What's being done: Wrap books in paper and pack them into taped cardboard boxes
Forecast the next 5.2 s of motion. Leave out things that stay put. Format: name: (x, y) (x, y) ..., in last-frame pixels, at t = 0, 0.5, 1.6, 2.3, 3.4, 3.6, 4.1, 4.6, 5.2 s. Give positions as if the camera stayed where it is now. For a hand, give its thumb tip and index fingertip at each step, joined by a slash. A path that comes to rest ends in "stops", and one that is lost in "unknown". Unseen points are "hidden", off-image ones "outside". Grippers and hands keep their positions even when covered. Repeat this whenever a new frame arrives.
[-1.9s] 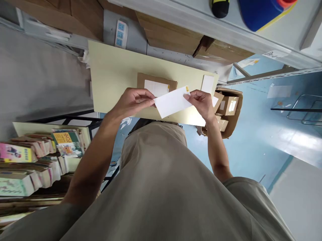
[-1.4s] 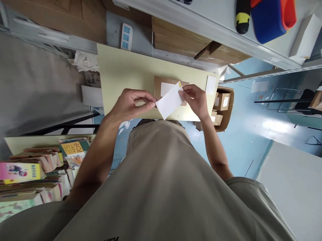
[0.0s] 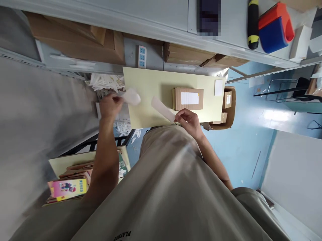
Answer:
white adhesive label: (163, 109) (180, 110) (205, 106) (202, 106) (194, 109) (191, 104) (187, 98) stops
right hand: (174, 115)/(177, 118) (186, 115)/(187, 118) (211, 103)/(206, 105) (213, 105)/(209, 108) (207, 108)/(205, 112) (202, 102)/(201, 108) (195, 98)/(193, 101) stops

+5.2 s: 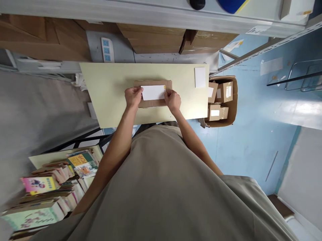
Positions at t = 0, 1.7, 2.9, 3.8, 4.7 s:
white adhesive label: (153, 92) (151, 93) (148, 92) (147, 91) (157, 86)
left hand: (143, 88)/(142, 90) (143, 89)/(144, 90) (141, 94)/(141, 89) (144, 99)/(140, 88) unknown
right hand: (166, 93)/(165, 96) (151, 88)/(152, 90) (143, 89)/(150, 94) (143, 90)/(148, 95) (174, 98)/(176, 98)

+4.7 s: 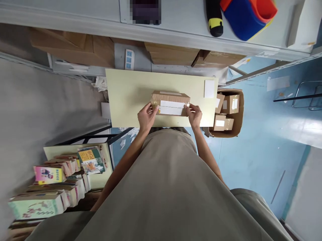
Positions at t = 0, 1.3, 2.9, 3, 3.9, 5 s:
small taped cardboard box: (171, 104) (167, 101) (229, 117) (234, 112) (234, 104) (234, 104)
right hand: (185, 105)/(186, 106) (187, 103)/(185, 101) (261, 133)/(248, 129) (262, 130)/(251, 124) (237, 123)/(228, 121) (70, 178)/(83, 167)

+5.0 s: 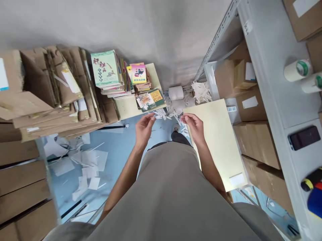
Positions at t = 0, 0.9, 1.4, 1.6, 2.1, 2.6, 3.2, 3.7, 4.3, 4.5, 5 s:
green and yellow illustrated book: (150, 100) (150, 100) (152, 101) (153, 102) (178, 108) (220, 142) (239, 159) (243, 158) (241, 163) (241, 163) (245, 158)
left hand: (155, 116)/(154, 115) (145, 98)/(146, 96) (146, 101)/(148, 98) (148, 102)/(149, 101) (171, 101)/(169, 105) (215, 133)/(210, 130) (242, 160)/(231, 155) (244, 166)/(234, 160) (242, 154)/(233, 148) (242, 158)/(232, 151) (246, 163)/(238, 151)
right hand: (185, 116)/(182, 116) (154, 105)/(156, 107) (149, 96)/(152, 105) (150, 95)/(154, 104) (185, 108)/(184, 113) (235, 156)/(227, 152) (254, 177)/(243, 169) (246, 166)/(245, 161) (257, 178)/(247, 167) (256, 177)/(245, 166) (256, 175)/(255, 166)

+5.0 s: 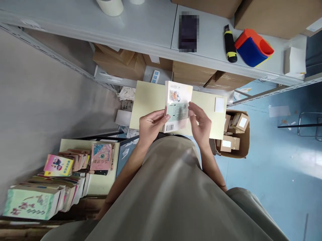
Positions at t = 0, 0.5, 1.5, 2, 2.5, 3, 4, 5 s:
green and yellow illustrated book: (178, 107) (176, 106) (180, 104) (180, 104) (185, 104) (185, 107) (183, 114) (175, 115)
left hand: (173, 116)/(169, 110) (180, 118)/(177, 113) (165, 114)/(161, 122) (174, 110)/(173, 108) (186, 116)/(183, 109) (173, 109)/(172, 103) (165, 112)/(157, 111) (162, 111)/(160, 114)
right hand: (189, 112)/(188, 102) (172, 112)/(176, 102) (193, 106)/(190, 102) (195, 105)/(191, 102) (179, 110)/(179, 105) (194, 108)/(189, 109) (189, 114)/(194, 108) (187, 115)/(189, 120)

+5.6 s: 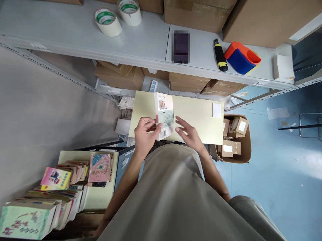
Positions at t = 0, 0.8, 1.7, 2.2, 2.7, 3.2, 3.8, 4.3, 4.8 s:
green and yellow illustrated book: (165, 116) (177, 118) (154, 116) (145, 111) (144, 106) stops
white wrapping sheet: hidden hidden (131, 124) (131, 124) (131, 124) (131, 124) (138, 123) (136, 125) (114, 122)
left hand: (165, 124)/(153, 124) (161, 129)/(162, 116) (141, 123)/(141, 117) (137, 115)/(137, 114) (130, 117)/(132, 116) (121, 129)/(121, 128) (138, 128)/(138, 128) (141, 129)/(141, 128) (119, 124)/(112, 126)
right hand: (174, 129)/(173, 117) (184, 125)/(177, 121) (164, 122)/(162, 113) (147, 111)/(151, 110) unknown

